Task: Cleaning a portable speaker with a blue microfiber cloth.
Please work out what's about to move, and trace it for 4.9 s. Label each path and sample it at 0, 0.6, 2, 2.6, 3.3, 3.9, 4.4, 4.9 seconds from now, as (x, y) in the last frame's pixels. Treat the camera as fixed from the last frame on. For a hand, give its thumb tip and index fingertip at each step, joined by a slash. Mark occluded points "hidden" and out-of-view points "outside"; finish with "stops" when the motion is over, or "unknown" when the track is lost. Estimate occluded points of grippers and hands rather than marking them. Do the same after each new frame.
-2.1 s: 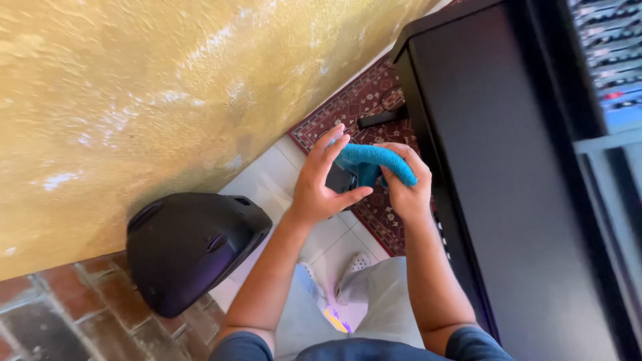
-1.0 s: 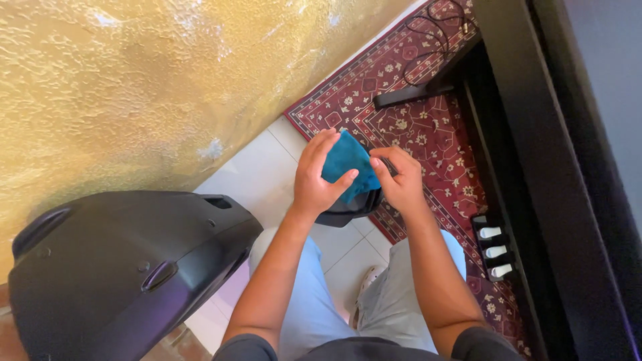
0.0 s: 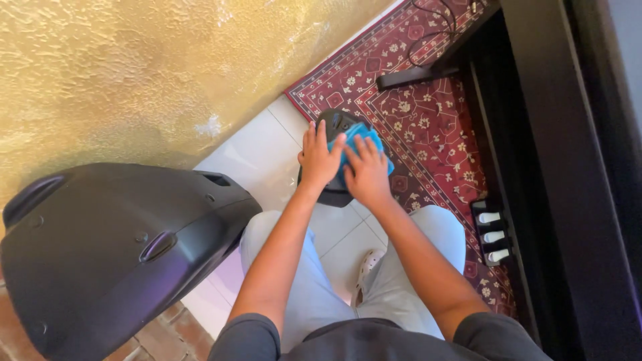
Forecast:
blue microfiber cloth: (364, 144) (361, 153) (358, 132) (349, 140) (346, 151) (434, 252) (511, 305) (501, 322)
left hand: (344, 138)/(322, 121) (330, 132)/(317, 122) (336, 145)/(323, 128) (332, 147)/(317, 129) (362, 198)/(342, 136) outside/(585, 349) outside/(629, 349) outside/(635, 350)
right hand: (346, 168)/(346, 145) (333, 178)/(337, 150) (344, 136)/(352, 116) (332, 149)/(339, 126) (367, 172)/(369, 150) outside outside outside/(612, 356)

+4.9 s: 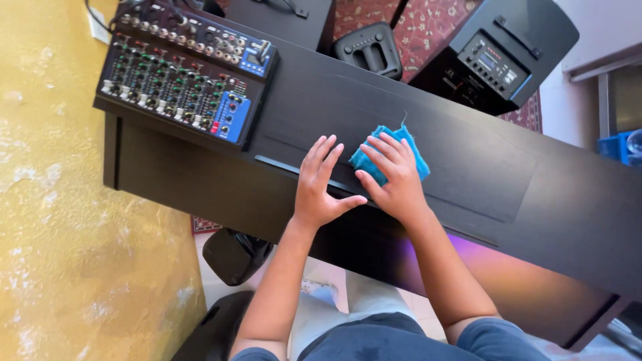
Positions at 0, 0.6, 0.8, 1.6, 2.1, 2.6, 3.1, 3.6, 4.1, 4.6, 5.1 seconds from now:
blue microfiber cloth: (390, 153) (411, 185) stops
small black portable speaker: (237, 255) (237, 255) (237, 255) (237, 255) (237, 255) (244, 221) (244, 231) (208, 283) outside outside outside
left hand: (366, 198)/(339, 146) (235, 323)/(182, 274) outside/(133, 341) (141, 355)/(109, 349) (204, 248)/(188, 247) (229, 227)/(224, 227) (230, 240)/(232, 237) (187, 301)/(187, 283) outside outside outside
right hand: (360, 174)/(364, 147) (232, 280)/(218, 252) (183, 337)/(160, 314) (139, 335)/(116, 325) (214, 240)/(205, 227) (246, 215)/(243, 199) (244, 227)/(243, 210) (207, 284)/(208, 256) outside outside outside

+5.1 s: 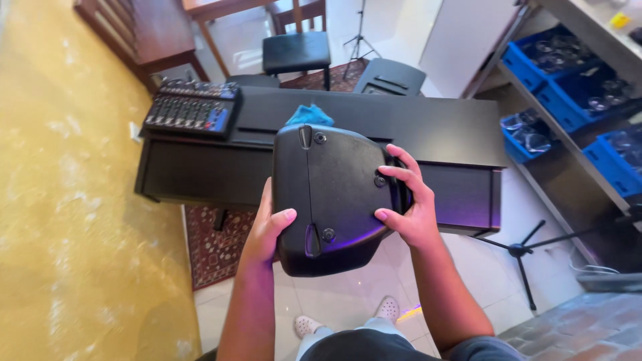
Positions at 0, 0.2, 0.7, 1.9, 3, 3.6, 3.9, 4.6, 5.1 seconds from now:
small black portable speaker: (334, 199) (390, 180) (493, 97) outside outside outside outside outside outside
left hand: (291, 213)/(289, 173) (345, 189)/(332, 152) (448, 101)/(440, 69) (497, 4)/outside outside/(449, 4) outside outside outside outside
right hand: (378, 215)/(381, 173) (439, 194)/(442, 153) (545, 109)/(555, 70) outside outside outside outside outside outside

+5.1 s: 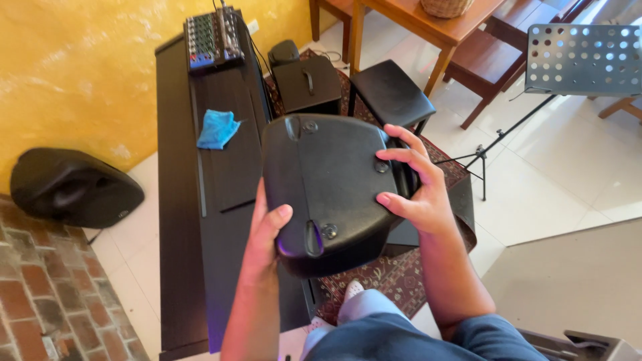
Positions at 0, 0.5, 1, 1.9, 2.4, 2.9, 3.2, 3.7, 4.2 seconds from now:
small black portable speaker: (333, 193) (406, 140) (459, 76) (504, 15) outside outside outside (382, 26) (367, 52)
left hand: (285, 212)/(276, 166) (356, 166)/(339, 138) (407, 108)/(385, 89) (461, 54)/(433, 48) (451, 30)/(427, 29) (423, 13)/(404, 14) (402, 20)/(387, 21) (372, 46)/(362, 47) (359, 72)/(349, 71)
right hand: (380, 200)/(380, 159) (435, 147)/(425, 119) (481, 93)/(472, 66) (514, 32)/(503, 13) (489, 8)/outside outside (431, 6)/outside (396, 34)/(394, 26) (381, 55)/(381, 50)

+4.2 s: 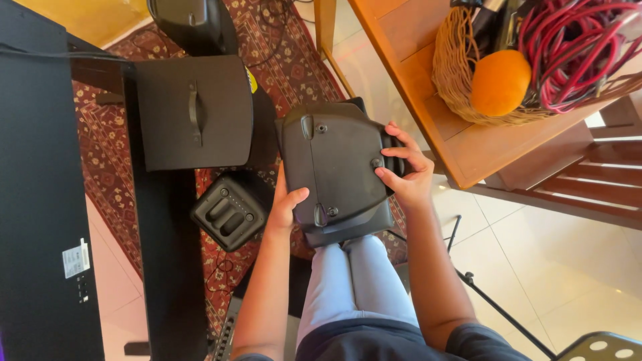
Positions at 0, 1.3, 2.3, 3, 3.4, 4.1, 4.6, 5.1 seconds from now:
small black portable speaker: (336, 167) outside stops
left hand: (304, 192)/(296, 152) (333, 253)/(302, 184) outside/(333, 317) outside outside outside outside outside
right hand: (378, 171)/(384, 155) (374, 237)/(390, 197) outside/(518, 335) outside/(49, 360) outside outside outside outside

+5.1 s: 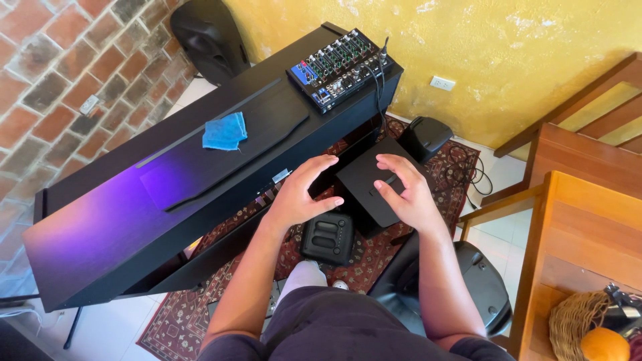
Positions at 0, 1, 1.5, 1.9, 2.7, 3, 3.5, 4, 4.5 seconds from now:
blue microfiber cloth: (225, 131) (225, 131) (225, 131) (225, 131) (220, 109) (212, 105) (263, 113) (327, 157) (405, 225)
left hand: (340, 202)/(335, 160) (302, 177)/(291, 143) (260, 165)/(242, 134) (230, 139)/(214, 118) (222, 123)/(220, 111) (218, 111)/(217, 103) (255, 104)/(260, 98) (341, 160)/(338, 144) (403, 232)/(399, 214)
right hand: (377, 184)/(379, 159) (329, 163)/(328, 139) (279, 150)/(271, 123) (247, 134)/(241, 111) (237, 120)/(232, 110) (234, 107)/(233, 104) (276, 93)/(278, 97) (346, 142)/(350, 150) (415, 235)/(443, 236)

